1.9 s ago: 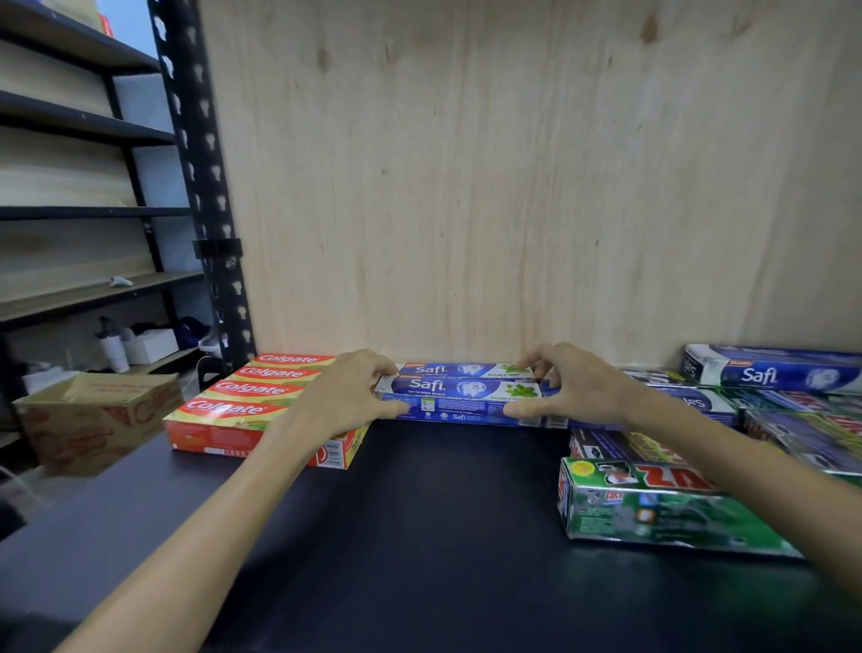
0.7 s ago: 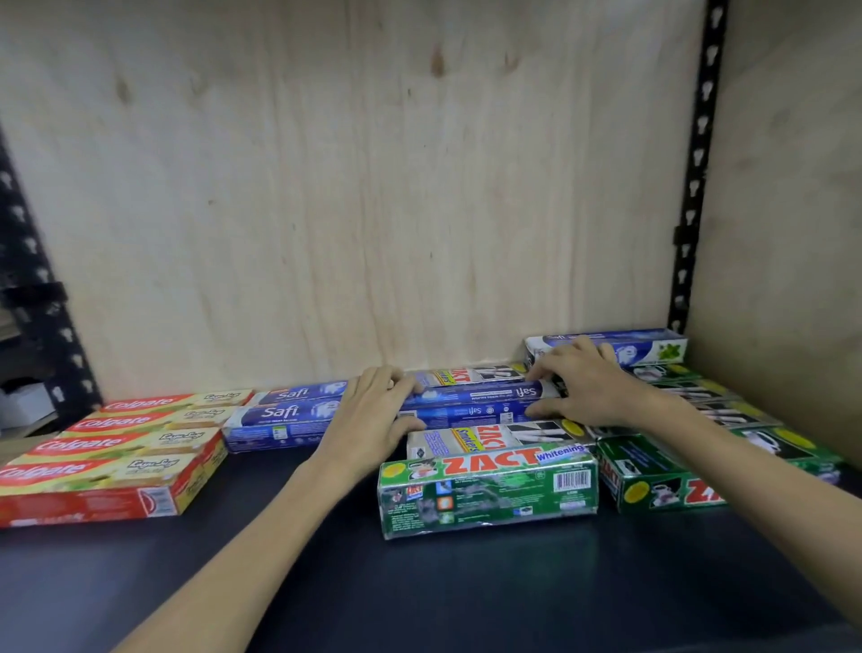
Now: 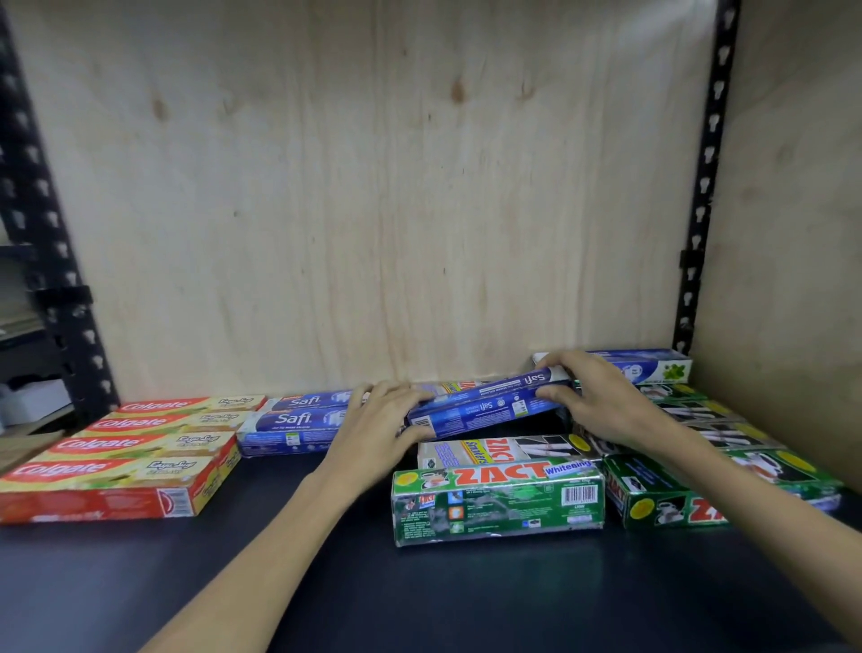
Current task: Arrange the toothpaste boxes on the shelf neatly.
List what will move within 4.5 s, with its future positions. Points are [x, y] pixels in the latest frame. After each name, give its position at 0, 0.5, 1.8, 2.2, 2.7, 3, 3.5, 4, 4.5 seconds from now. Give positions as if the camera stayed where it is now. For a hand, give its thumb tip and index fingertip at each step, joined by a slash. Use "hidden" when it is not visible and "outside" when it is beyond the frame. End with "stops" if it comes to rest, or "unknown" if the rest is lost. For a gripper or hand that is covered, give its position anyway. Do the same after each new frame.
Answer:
blue Safi toothpaste box: [488, 403] [481, 380] [143, 632] [155, 629] outside outside [176, 606] [221, 497] [316, 449]
left hand: [436, 424]/[434, 389] [409, 386]/[419, 362] [39, 542]/[55, 596] [77, 622]/[85, 553] [109, 634]/[58, 602] outside/[125, 640] outside/[82, 625] [139, 522]/[143, 457] [264, 457]/[266, 432]
right hand: [540, 388]/[539, 374] [542, 369]/[541, 351] outside/[273, 539] [261, 648]/[285, 556] [240, 625]/[263, 652] outside [286, 575]/[308, 465] [300, 506]/[327, 445] [367, 463]/[393, 421]

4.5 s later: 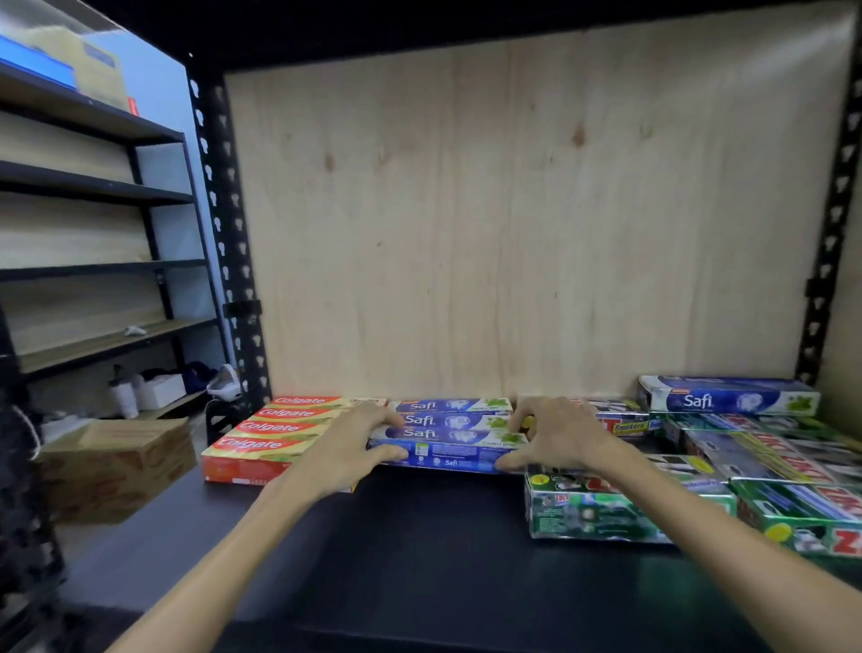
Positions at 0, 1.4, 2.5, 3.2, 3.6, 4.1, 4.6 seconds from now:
blue Safi toothpaste box: [729, 397] [729, 397] [729, 397] [727, 394] [718, 381] [567, 453] [405, 529]
left hand: [404, 450]/[404, 429] [404, 463]/[403, 410] [522, 394]/[491, 367] [679, 403]/[655, 381] [649, 379]/[621, 353] [489, 445]/[444, 404] [313, 547]/[291, 507]
right hand: [493, 463]/[511, 429] [493, 472]/[503, 416] [605, 364]/[614, 353] [753, 404]/[782, 367] [779, 393]/[792, 355] [640, 469]/[651, 423] [483, 537]/[499, 484]

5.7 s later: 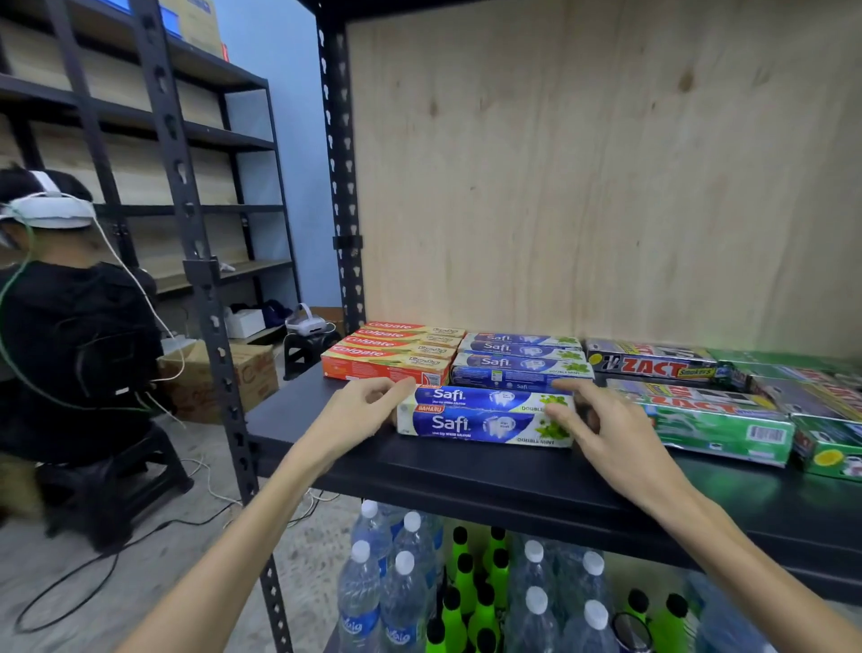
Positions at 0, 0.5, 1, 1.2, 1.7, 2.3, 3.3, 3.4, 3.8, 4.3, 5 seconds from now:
blue Safi toothpaste box: [485, 417] [485, 419] [485, 419] [487, 417] [514, 408] [526, 389] stops
left hand: [412, 375]/[409, 404] [418, 395]/[409, 393] [419, 386]/[408, 397] [426, 412]/[413, 389] [449, 410]/[444, 385] [472, 397]/[464, 362] [468, 389]/[462, 347] [467, 388]/[461, 345] [465, 385]/[460, 345] [466, 390]/[459, 346] [617, 359]/[600, 348]
right hand: [548, 407]/[550, 385] [549, 410]/[548, 393] [540, 422]/[551, 393] [532, 435]/[551, 407] [558, 423]/[570, 389] [561, 399]/[584, 356] [555, 401]/[597, 383] [554, 400]/[587, 379] [552, 397]/[583, 371] [552, 378]/[586, 375] [694, 364]/[698, 348]

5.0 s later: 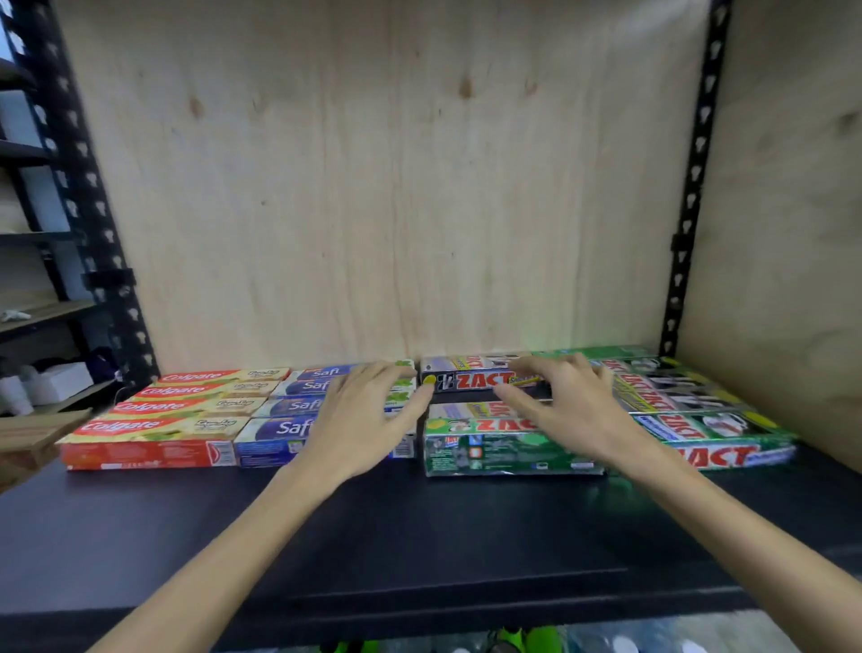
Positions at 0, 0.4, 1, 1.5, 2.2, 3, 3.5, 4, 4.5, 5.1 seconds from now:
black and silver Zact toothpaste box: [474, 372] [474, 372] [479, 371] [477, 374] [484, 356] [358, 382] [310, 396] [344, 389] [461, 358] [479, 370]
left hand: [426, 388]/[416, 375] [451, 405]/[460, 401] [445, 379]/[446, 366] [445, 381]/[438, 366] [446, 372]/[445, 337] [323, 378]/[315, 357] [322, 421]/[304, 385] [308, 405]/[304, 373] [420, 369]/[413, 343] [439, 380]/[430, 360]
right hand: [499, 382]/[507, 361] [563, 397]/[556, 396] [528, 375]/[528, 361] [513, 372]/[517, 354] [525, 358]/[528, 330] [376, 400]/[409, 385] [358, 412]/[329, 416] [391, 384]/[391, 355] [497, 362]/[503, 335] [521, 366]/[527, 358]

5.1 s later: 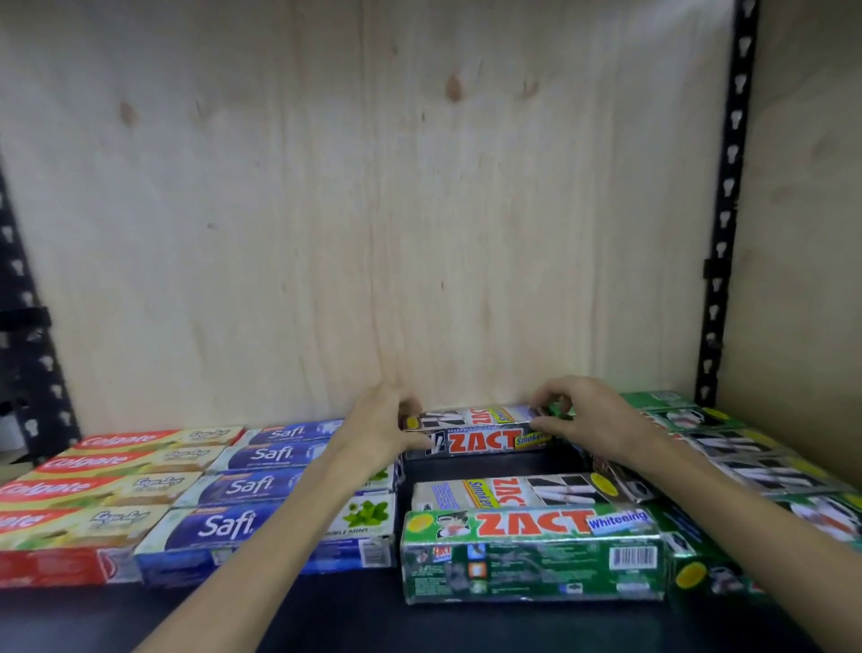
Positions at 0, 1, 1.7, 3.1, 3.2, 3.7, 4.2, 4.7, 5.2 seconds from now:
black and silver Zact toothpaste box: [512, 491] [501, 481] [509, 444] [460, 433] [470, 443] [485, 447] [478, 454] [481, 454] [495, 470]
left hand: [429, 441]/[417, 415] [466, 499]/[468, 465] [444, 428]/[448, 397] [454, 401]/[467, 411] [461, 406]/[476, 422] [458, 469]/[445, 431] [438, 461]/[423, 422] [433, 460]/[423, 419] [498, 451]/[495, 441]
right hand: [530, 422]/[537, 412] [528, 455]/[541, 463] [525, 462]/[533, 423] [505, 437]/[508, 339] [516, 449]/[500, 370] [524, 466]/[521, 404] [516, 481]/[521, 413] [524, 462]/[533, 411] [606, 415]/[597, 420]

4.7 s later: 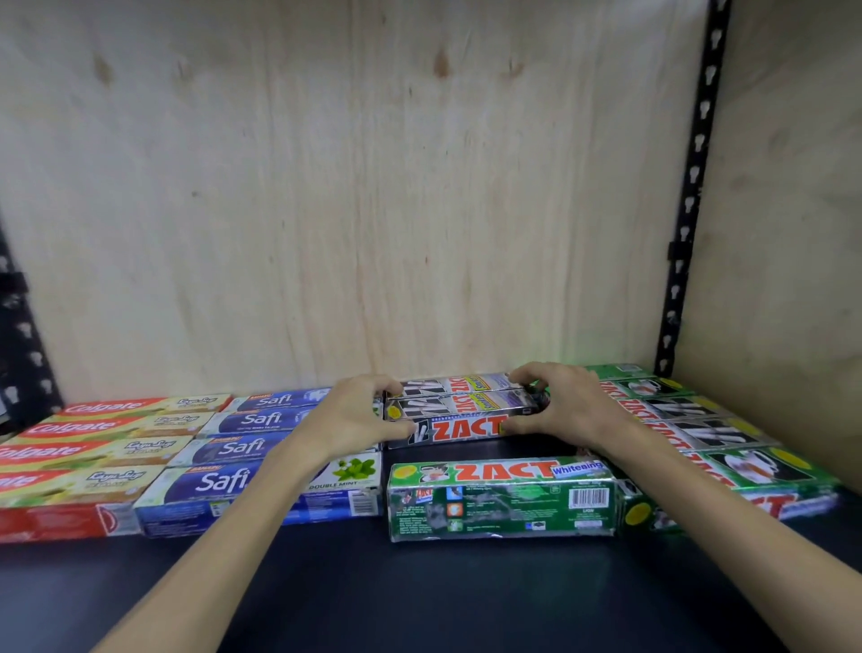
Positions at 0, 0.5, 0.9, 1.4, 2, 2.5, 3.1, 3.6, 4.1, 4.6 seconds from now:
black and silver Zact toothpaste box: [687, 438] [687, 438] [687, 438] [726, 441] [631, 445] [603, 529] [510, 450] [482, 422] [472, 434] [479, 437]
left hand: [415, 423]/[406, 386] [476, 412]/[473, 404] [557, 430]/[537, 419] [630, 434]/[583, 434] [495, 406]/[487, 394] [534, 450]/[552, 488] [449, 478]/[450, 424] [422, 448]/[415, 410] [410, 460]/[406, 417] [429, 442]/[434, 443]
right hand: [498, 425]/[508, 380] [573, 381]/[565, 386] [694, 419]/[688, 401] [702, 411]/[750, 434] [651, 475]/[690, 427] [562, 506]/[568, 455] [562, 451]/[560, 381] [524, 430]/[533, 391] [523, 454]/[526, 397] [544, 441]/[538, 446]

